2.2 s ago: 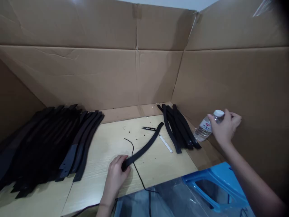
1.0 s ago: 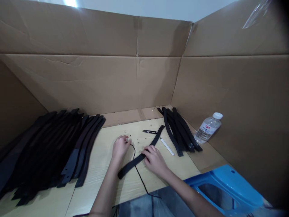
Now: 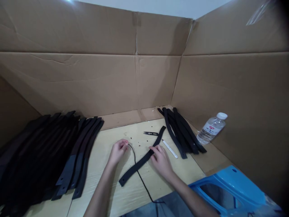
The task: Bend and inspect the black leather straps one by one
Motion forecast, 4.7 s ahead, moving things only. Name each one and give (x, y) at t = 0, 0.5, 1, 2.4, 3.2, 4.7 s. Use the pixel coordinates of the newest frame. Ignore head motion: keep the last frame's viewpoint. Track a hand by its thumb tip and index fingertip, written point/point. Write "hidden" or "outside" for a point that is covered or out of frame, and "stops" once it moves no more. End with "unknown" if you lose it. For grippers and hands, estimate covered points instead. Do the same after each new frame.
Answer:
curved black strap: (147, 157) (146, 157) (137, 149) (151, 166) (152, 181) (165, 194)
thin black cord: (141, 179) (141, 179) (136, 178) (140, 208) outside outside
left hand: (128, 144)/(128, 144) (129, 144)/(128, 141) (123, 142)/(122, 140) (120, 162)/(109, 144) (144, 176)/(124, 161) (150, 169)/(156, 163)
right hand: (154, 156)/(149, 149) (152, 154)/(147, 155) (143, 146)/(134, 148) (149, 153)/(144, 155) (144, 156)/(139, 176) (150, 174)/(144, 179)

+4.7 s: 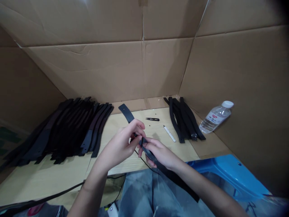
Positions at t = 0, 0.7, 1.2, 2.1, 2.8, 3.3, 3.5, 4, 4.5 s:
curved black strap: (151, 156) (151, 154) (150, 144) (149, 145) (168, 191) (179, 96) (179, 96) (180, 94) (165, 125)
thin black cord: (147, 165) (142, 163) (137, 164) (141, 171) (146, 190) (167, 194) (177, 196) (159, 192) (158, 186)
left hand: (141, 137)/(145, 133) (141, 140)/(143, 134) (139, 136)/(135, 140) (142, 143)/(132, 149) (156, 186)/(149, 188) unknown
right hand: (143, 143)/(138, 146) (143, 141)/(140, 147) (145, 136)/(144, 142) (146, 139)/(145, 145) (166, 201)/(178, 198) (142, 122)/(147, 123) unknown

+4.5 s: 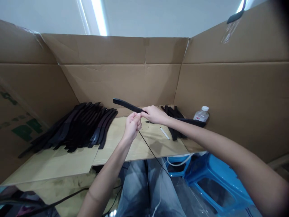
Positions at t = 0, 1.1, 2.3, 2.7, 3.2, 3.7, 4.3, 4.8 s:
curved black strap: (158, 116) (144, 120) (153, 113) (156, 111) (144, 116) (154, 134) (164, 119) (165, 101)
thin black cord: (152, 152) (141, 135) (148, 137) (147, 139) (146, 141) (156, 147) (149, 144) (151, 141)
left hand: (142, 113)/(137, 119) (138, 121)/(133, 123) (144, 113)/(139, 123) (140, 116)/(137, 128) (136, 120)/(132, 131) (150, 137)/(146, 143) (148, 126)/(139, 132) (151, 119)/(148, 128)
right hand: (141, 114)/(145, 118) (141, 122)/(145, 122) unknown

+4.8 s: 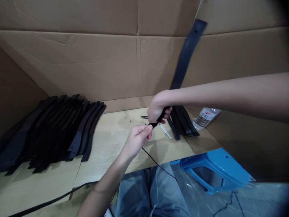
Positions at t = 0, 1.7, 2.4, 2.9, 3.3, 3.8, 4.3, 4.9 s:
curved black strap: (172, 93) (141, 138) (164, 106) (171, 116) (165, 117) (156, 118) (141, 127) (142, 133)
thin black cord: (156, 163) (140, 167) (154, 166) (154, 172) (152, 171) (151, 168) (147, 167) (140, 163)
left hand: (153, 125)/(148, 138) (131, 131)/(125, 142) (142, 132)/(136, 139) (148, 145)/(144, 153) (151, 131)/(145, 144) (139, 128)/(138, 141) (137, 131)/(134, 143) (138, 132)/(140, 128)
right hand: (147, 112)/(152, 115) (149, 149)/(149, 143) (164, 128)/(159, 130) (158, 137)/(158, 135) unknown

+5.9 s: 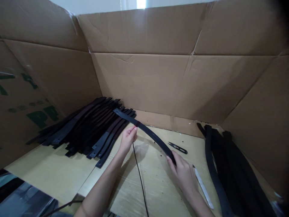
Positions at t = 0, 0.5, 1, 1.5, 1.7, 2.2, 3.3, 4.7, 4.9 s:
curved black strap: (149, 132) (148, 136) (146, 139) (148, 141) (145, 141) (148, 138) (152, 140) (150, 146) (149, 145)
thin black cord: (140, 178) (139, 182) (138, 182) (140, 183) (141, 182) (140, 184) (141, 186) (141, 190) (141, 188)
left hand: (139, 128)/(136, 132) (137, 128)/(137, 131) (137, 127)/(132, 134) (137, 127)/(139, 132) (134, 127)/(135, 132) (137, 131)/(140, 125) (139, 132)/(141, 127) (136, 133)/(141, 128) (136, 132)/(137, 131)
right hand: (170, 158)/(171, 153) (165, 160)/(164, 162) (168, 160)/(169, 157) (165, 162)/(168, 162) (162, 163)/(165, 168) (166, 158)/(169, 169) (170, 157)/(171, 169) (170, 163)/(170, 172) (168, 166)/(166, 170)

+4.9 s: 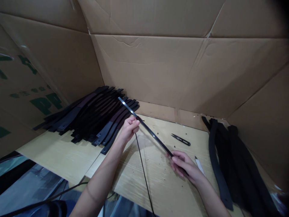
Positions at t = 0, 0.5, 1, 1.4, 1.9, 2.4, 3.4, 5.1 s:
curved black strap: (153, 135) (153, 128) (156, 133) (152, 136) (153, 133) (153, 136) (155, 133) (153, 136)
left hand: (140, 121)/(141, 121) (143, 122)/(138, 123) (143, 122)/(145, 117) (143, 121)/(140, 122) (143, 123)/(143, 122) (141, 124)/(145, 120) (142, 125)/(145, 119) (145, 126)/(148, 122)
right hand: (171, 156)/(168, 160) (169, 150)/(171, 161) (171, 152)/(170, 164) (169, 154)/(169, 163) (172, 149)/(175, 162) (172, 153)/(171, 165) (170, 151)/(167, 161) (171, 152)/(171, 160)

